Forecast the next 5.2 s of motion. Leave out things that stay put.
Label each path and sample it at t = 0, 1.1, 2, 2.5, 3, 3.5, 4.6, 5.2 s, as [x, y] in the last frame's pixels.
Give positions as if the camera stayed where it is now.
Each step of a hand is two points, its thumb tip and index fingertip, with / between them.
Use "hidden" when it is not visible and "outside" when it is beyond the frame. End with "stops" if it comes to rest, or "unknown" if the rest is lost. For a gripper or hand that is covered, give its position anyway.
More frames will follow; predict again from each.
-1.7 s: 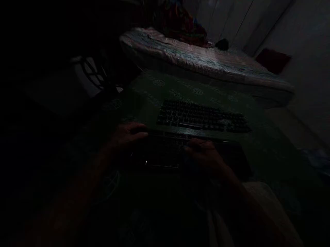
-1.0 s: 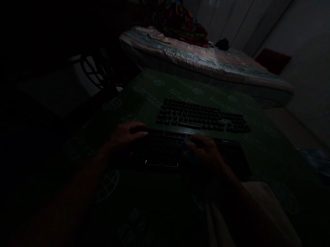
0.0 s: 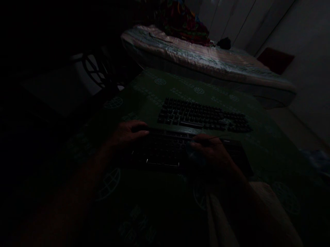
blue cleaning cloth: [193, 154] [191, 160] [185, 166] [189, 167] [199, 166] [203, 161] [197, 158] [193, 150]
right hand: [190, 145]/[191, 144] [187, 155]/[189, 156] [184, 160]/[185, 165] [186, 161]/[188, 162] [194, 159]/[193, 157] [197, 154]/[197, 153] [194, 151]/[194, 150] [192, 142]/[193, 143]

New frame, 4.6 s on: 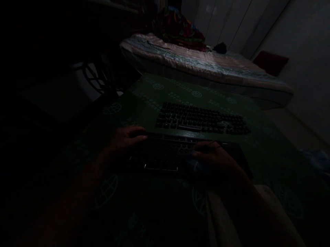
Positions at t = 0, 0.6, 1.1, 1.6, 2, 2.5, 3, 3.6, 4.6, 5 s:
blue cleaning cloth: [196, 163] [192, 154] [191, 156] [188, 160] [187, 168] [186, 156] [183, 154] [180, 157] [173, 157] [174, 151]
right hand: [192, 155]/[193, 154] [190, 146]/[191, 147] [188, 149]/[189, 151] [186, 155]/[186, 158] [184, 159]/[184, 162] [185, 150]/[184, 152] [182, 146]/[181, 147] [179, 149]/[179, 152] [171, 146]/[173, 149] [171, 144]/[173, 147]

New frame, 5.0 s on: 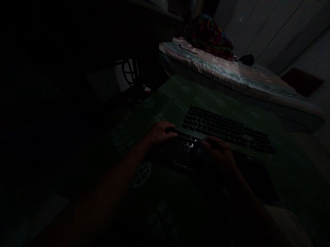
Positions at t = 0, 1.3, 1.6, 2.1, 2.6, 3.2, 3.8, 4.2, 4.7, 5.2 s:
blue cleaning cloth: [201, 151] [186, 157] [191, 155] [189, 151] [186, 152] [189, 155] [204, 158] [205, 160] [199, 155] [196, 151]
right hand: [200, 143]/[200, 147] [185, 151]/[183, 152] [191, 148]/[189, 149] [190, 145]/[188, 146] [187, 146]/[184, 146] [190, 149]/[186, 151] [204, 151]/[204, 153] [206, 152]/[205, 155] [199, 149]/[197, 151] [198, 144]/[194, 145]

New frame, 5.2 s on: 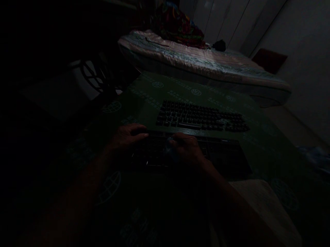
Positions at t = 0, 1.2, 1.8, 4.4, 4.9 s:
blue cleaning cloth: [170, 150] [165, 155] [161, 161] [185, 152] [184, 148]
right hand: [170, 143]/[168, 144] [166, 149]/[163, 151] [160, 156]/[159, 160] [183, 143]/[183, 144] [184, 139]/[182, 141]

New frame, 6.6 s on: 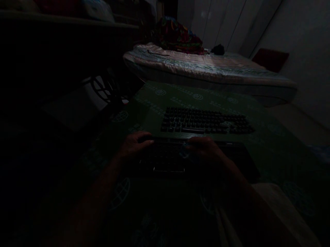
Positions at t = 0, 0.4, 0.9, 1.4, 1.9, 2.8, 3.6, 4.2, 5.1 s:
blue cleaning cloth: [188, 152] [191, 153] [205, 143] [189, 149] [181, 157] [174, 159] [190, 156] [192, 155] [195, 155]
left hand: [154, 142]/[152, 137] [153, 142]/[152, 137] [152, 140]/[151, 133] [168, 157]/[169, 145] [168, 157]/[169, 160] [168, 158]/[172, 157] [152, 142]/[150, 138] stops
right hand: [187, 148]/[185, 151] [191, 147]/[190, 146] [205, 133]/[203, 134] [191, 139]/[190, 138] [182, 146]/[182, 146] [175, 152]/[173, 152] [186, 151]/[184, 152] [187, 147]/[187, 148] [193, 148]/[195, 146]

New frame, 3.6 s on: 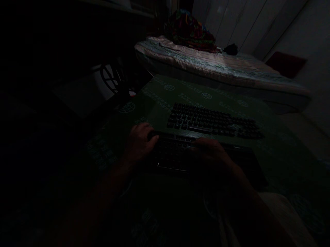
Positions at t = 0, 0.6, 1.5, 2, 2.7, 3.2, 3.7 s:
blue cleaning cloth: [196, 155] [199, 154] [201, 155] [198, 155] [201, 151] [199, 154] [205, 153]
right hand: [192, 149]/[190, 150] [194, 146]/[193, 147] [200, 147]/[202, 146] [197, 148]/[201, 148] [198, 145]/[202, 146] [197, 147]/[201, 149] [200, 146]/[203, 147]

